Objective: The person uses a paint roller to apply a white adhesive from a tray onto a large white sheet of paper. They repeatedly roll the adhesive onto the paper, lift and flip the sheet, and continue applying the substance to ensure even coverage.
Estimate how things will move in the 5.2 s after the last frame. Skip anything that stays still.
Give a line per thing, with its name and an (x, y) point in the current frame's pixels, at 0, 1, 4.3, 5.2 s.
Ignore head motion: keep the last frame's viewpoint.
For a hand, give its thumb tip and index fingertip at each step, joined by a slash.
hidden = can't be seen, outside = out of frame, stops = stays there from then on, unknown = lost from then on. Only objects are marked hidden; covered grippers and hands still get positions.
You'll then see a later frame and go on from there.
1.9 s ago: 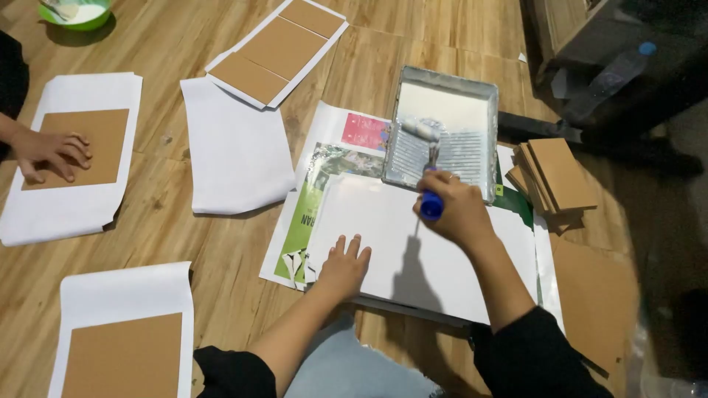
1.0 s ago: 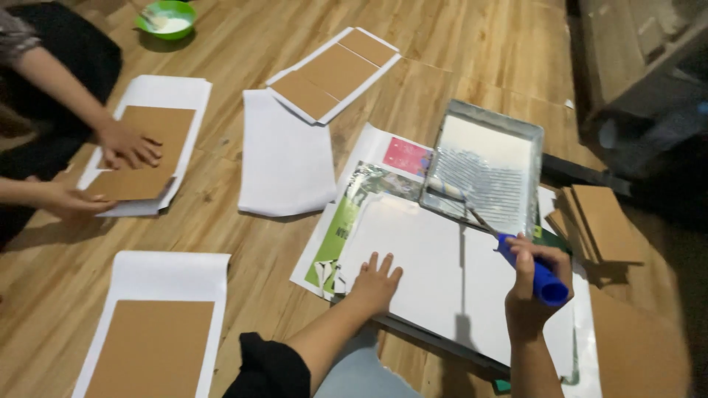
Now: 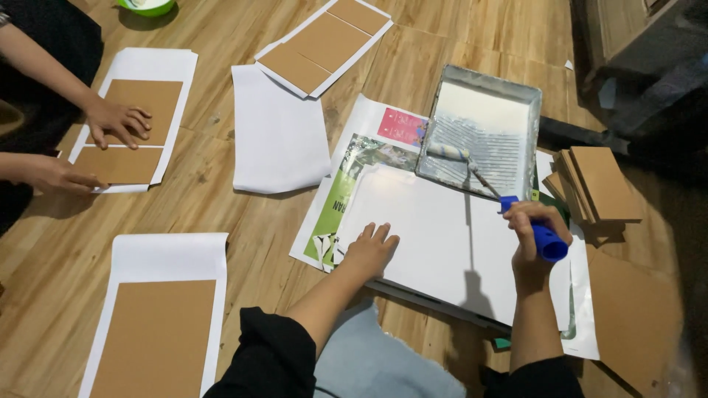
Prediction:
paint roller with blue handle: (504, 201) (508, 149) (664, 223) (618, 305)
left hand: (373, 270)/(395, 242) (394, 225)/(396, 207) (382, 219)/(378, 191) (393, 233)/(376, 193)
right hand: (519, 209)/(518, 219) (517, 167)/(514, 177) (702, 177)/outside (653, 286)/(685, 300)

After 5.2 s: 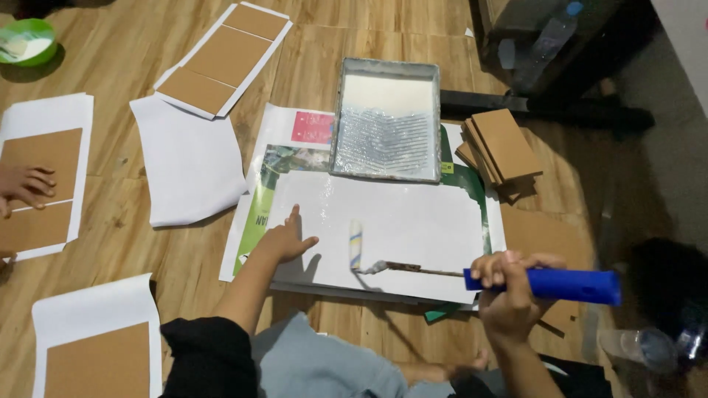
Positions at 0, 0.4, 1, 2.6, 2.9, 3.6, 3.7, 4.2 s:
paint roller with blue handle: (473, 279) (571, 328) (596, 301) (563, 246) (524, 235) (509, 242) (512, 240) (566, 274)
left hand: (317, 240)/(296, 204) (315, 259)/(295, 223) (314, 256)/(292, 219) unknown
right hand: (500, 254)/(520, 263) (612, 292)/(644, 309) (669, 279)/(693, 303) (584, 238)/(584, 233) (546, 231)/(548, 219) (539, 235)/(531, 230) (547, 229)/(551, 229) (660, 253)/(627, 274)

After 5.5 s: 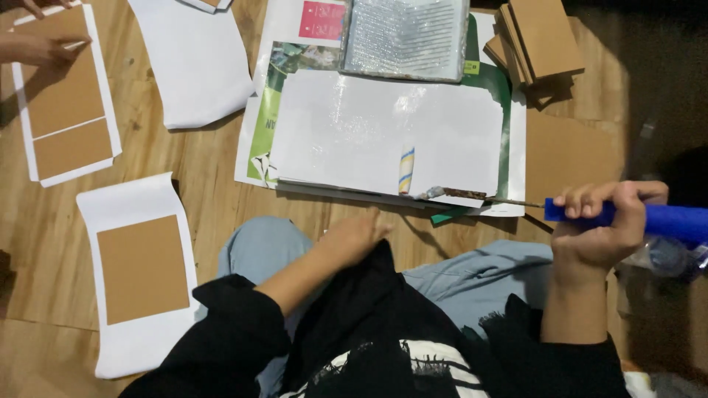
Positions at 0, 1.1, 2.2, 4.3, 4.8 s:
paint roller with blue handle: (553, 209) (352, 162) (494, 181) hidden (492, 144)
left hand: (387, 233)/(374, 216) (221, 177)/(245, 168) (245, 158)/(254, 154) (242, 141)/(236, 142) (246, 169)/(268, 164)
right hand: (612, 186)/(610, 201) (384, 125)/(393, 139) (559, 139)/(544, 162) unknown

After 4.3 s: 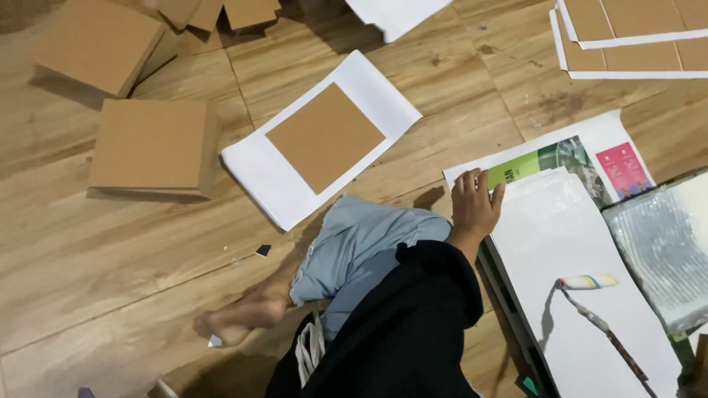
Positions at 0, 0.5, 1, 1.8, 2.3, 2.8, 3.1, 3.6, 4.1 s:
paint roller with blue handle: hidden outside outside (691, 302) outside outside outside outside outside
left hand: (503, 186)/(487, 174) (451, 186)/(460, 198) (444, 177)/(459, 192) (462, 173)/(484, 190) (480, 177)/(493, 197) (491, 194)/(493, 198) (503, 211)/(496, 205) (496, 211)/(488, 201) (492, 208)/(486, 200)

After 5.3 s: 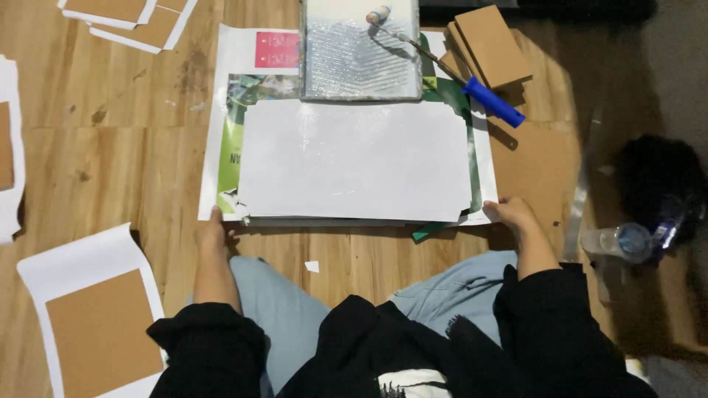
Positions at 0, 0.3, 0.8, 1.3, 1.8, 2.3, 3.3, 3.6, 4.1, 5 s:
large white paper sheet: (354, 160) (354, 160) (354, 160) (354, 160) (365, 193) (366, 195) (365, 194) (362, 195) (368, 190) (360, 184)
green and white printed poster: (252, 88) (256, 91) (256, 91) (254, 93) (255, 118) stops
left hand: (220, 204)/(220, 215) (175, 237)/(167, 244) (235, 201)/(233, 202) (237, 210)/(239, 218) (228, 237)/(227, 238) (242, 219)/(240, 210) (248, 212)/(243, 213) (231, 202)/(240, 224) (213, 204)/(252, 216) (240, 193)/(237, 194)
right hand: (484, 208)/(490, 213) (485, 217)/(490, 212) (496, 215)/(500, 209) (486, 213)/(487, 206) (499, 230)/(502, 224) (482, 207)/(483, 206) (482, 204)/(483, 209) (479, 178)/(475, 201) (503, 175)/(469, 195) (529, 177)/(487, 194)

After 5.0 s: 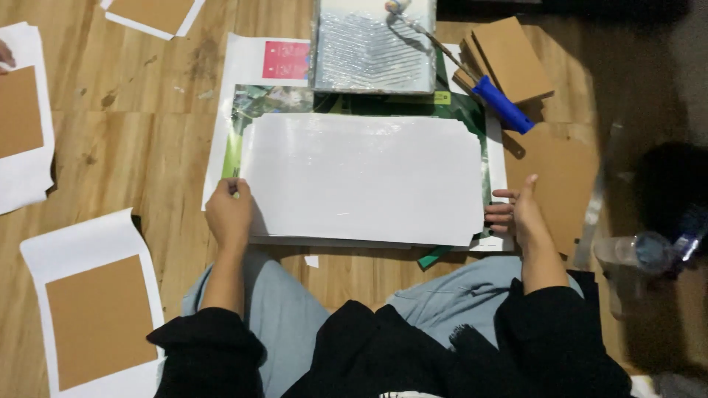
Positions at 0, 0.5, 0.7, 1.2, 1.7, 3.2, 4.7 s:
paint roller with blue handle: (479, 85) (479, 85) (479, 85) (479, 85) (479, 85) (479, 85) (382, 119)
large white paper sheet: (363, 179) (376, 178) (376, 181) (382, 181) (363, 135) (176, 144) (176, 144)
left hand: (241, 183)/(239, 184) (268, 181)/(264, 172) (257, 186)/(252, 179) (270, 181)/(268, 150) (237, 99)/(253, 49) (293, 215)/(260, 181) (310, 221)/(267, 181)
right hand: (539, 177)/(494, 194) (527, 174)/(488, 192) (520, 175)/(487, 195) (516, 176)/(487, 197) (508, 177)/(486, 196) (515, 137)/(501, 148) (379, 159)/(374, 144)

